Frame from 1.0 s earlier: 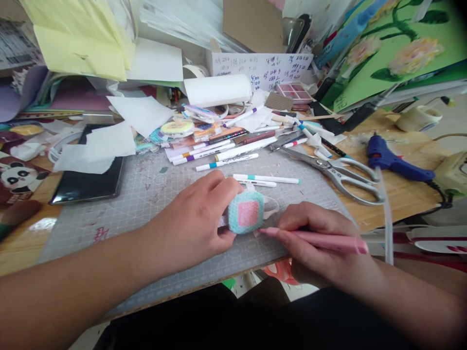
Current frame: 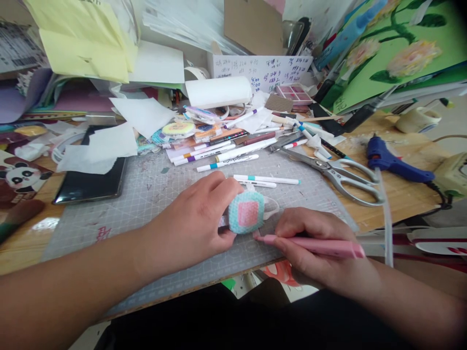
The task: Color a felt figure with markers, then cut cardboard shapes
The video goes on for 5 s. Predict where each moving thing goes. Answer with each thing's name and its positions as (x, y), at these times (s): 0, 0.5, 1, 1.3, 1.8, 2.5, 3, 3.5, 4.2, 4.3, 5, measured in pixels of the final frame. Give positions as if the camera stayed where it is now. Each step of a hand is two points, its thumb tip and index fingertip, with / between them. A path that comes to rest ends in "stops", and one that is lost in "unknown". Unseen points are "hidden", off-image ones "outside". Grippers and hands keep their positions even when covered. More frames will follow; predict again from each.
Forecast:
teal and pink felt figure: (247, 212) (247, 215) (246, 214) (247, 213) (247, 213) (247, 213) (253, 225) (257, 232) (255, 181) (255, 181) (246, 200)
pink marker: (312, 245) (314, 239) (313, 238) (315, 238) (315, 236) (311, 241) (347, 186) (302, 188) (319, 184) (320, 187) (365, 198)
left hand: (227, 223)/(239, 204) (224, 225)/(240, 203) (227, 224)/(240, 203) (227, 224)/(240, 202) (227, 225)/(241, 202) (228, 225)/(241, 201) (230, 237)/(255, 204) (227, 239)/(263, 190) (250, 217)/(241, 182) (250, 207)/(244, 193) (239, 207)/(236, 207)
right hand: (272, 238)/(285, 250) (276, 231)/(289, 243) (275, 232)/(290, 244) (274, 231)/(292, 243) (277, 229)/(290, 241) (274, 234)/(290, 247) (313, 180)/(299, 160) (270, 213)/(269, 191) (279, 189)/(290, 170) (277, 189)/(289, 171) (331, 185)/(308, 172)

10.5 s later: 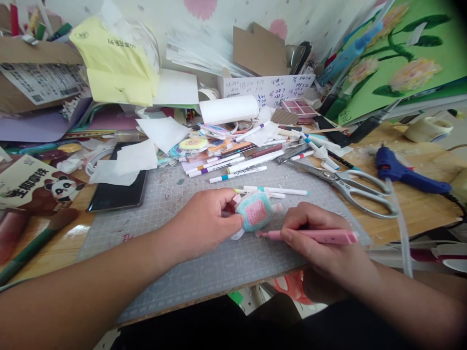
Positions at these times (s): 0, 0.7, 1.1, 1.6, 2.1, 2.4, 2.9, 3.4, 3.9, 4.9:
teal and pink felt figure: (255, 212) (254, 213) (254, 213) (261, 218) (268, 231) (269, 210) (262, 231) stops
pink marker: (309, 236) (309, 236) (310, 235) (368, 176) (331, 197) (333, 188) (316, 228) (336, 224) (326, 228) (325, 225)
left hand: (243, 217)/(237, 221) (242, 217)/(238, 222) (243, 217)/(239, 220) (252, 226)/(246, 221) (257, 225)/(245, 225) (252, 205)/(244, 209) (225, 194)/(230, 184) (257, 249)/(253, 213) (257, 260)/(248, 225) (250, 249)/(248, 225)
right hand: (279, 230)/(292, 244) (277, 229)/(288, 243) (280, 229)/(292, 244) (335, 172)/(317, 158) (291, 214)/(287, 194) (292, 198)/(291, 179) (283, 230)/(285, 216) (311, 211)/(307, 214) (296, 221)/(309, 230) (301, 217)/(316, 231)

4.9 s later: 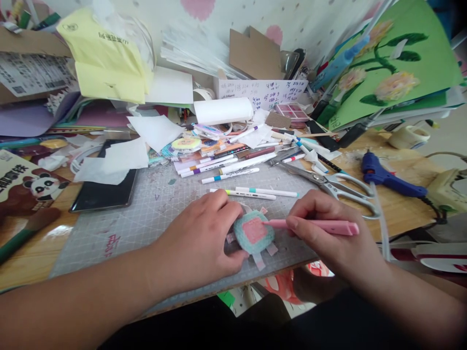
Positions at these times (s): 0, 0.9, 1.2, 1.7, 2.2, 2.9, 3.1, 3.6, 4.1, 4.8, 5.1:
pink marker: (312, 226) (295, 229) (288, 229) (294, 229) (305, 221) (307, 218) (310, 222) (304, 223) (292, 233) (315, 235) (316, 234)
right hand: (289, 218)/(303, 232) (269, 224)/(284, 234) (265, 224)/(276, 234) (270, 220)/(282, 233) (284, 213)/(293, 225) (285, 211)/(295, 224) (287, 214)/(297, 227) (281, 216)/(291, 228) (270, 227)/(285, 240) (288, 227)/(299, 240) (288, 226)/(301, 240)

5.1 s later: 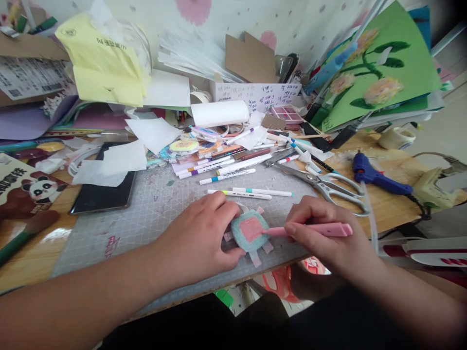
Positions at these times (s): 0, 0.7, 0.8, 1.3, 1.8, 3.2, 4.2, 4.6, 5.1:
pink marker: (308, 230) (308, 226) (310, 228) (287, 220) (304, 189) (250, 213) (262, 152) stops
left hand: (239, 248)/(238, 223) (239, 247)/(237, 224) (239, 248)/(238, 224) (237, 249)/(237, 223) (215, 199)/(225, 185) (245, 227)/(247, 207) (213, 182)/(211, 177) (183, 160)/(207, 169) unknown
right hand: (282, 224)/(295, 236) (288, 221)/(299, 234) (288, 221)/(301, 234) (278, 215)/(290, 224) (336, 187)/(315, 185) (269, 210)/(266, 219) (281, 178)/(272, 162) (286, 198)/(275, 193) (253, 244)/(245, 231)

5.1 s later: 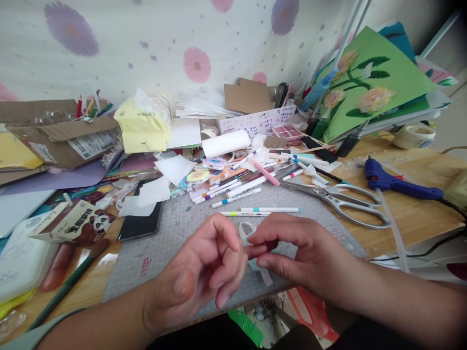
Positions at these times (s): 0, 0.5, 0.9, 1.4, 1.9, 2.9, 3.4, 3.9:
right hand: (256, 261)/(249, 249) (274, 267)/(284, 284) (309, 311)/(328, 314) (273, 281)/(265, 290) (281, 287)/(276, 282) (271, 293)/(291, 308) (282, 308)/(285, 315) (279, 293)/(293, 304)

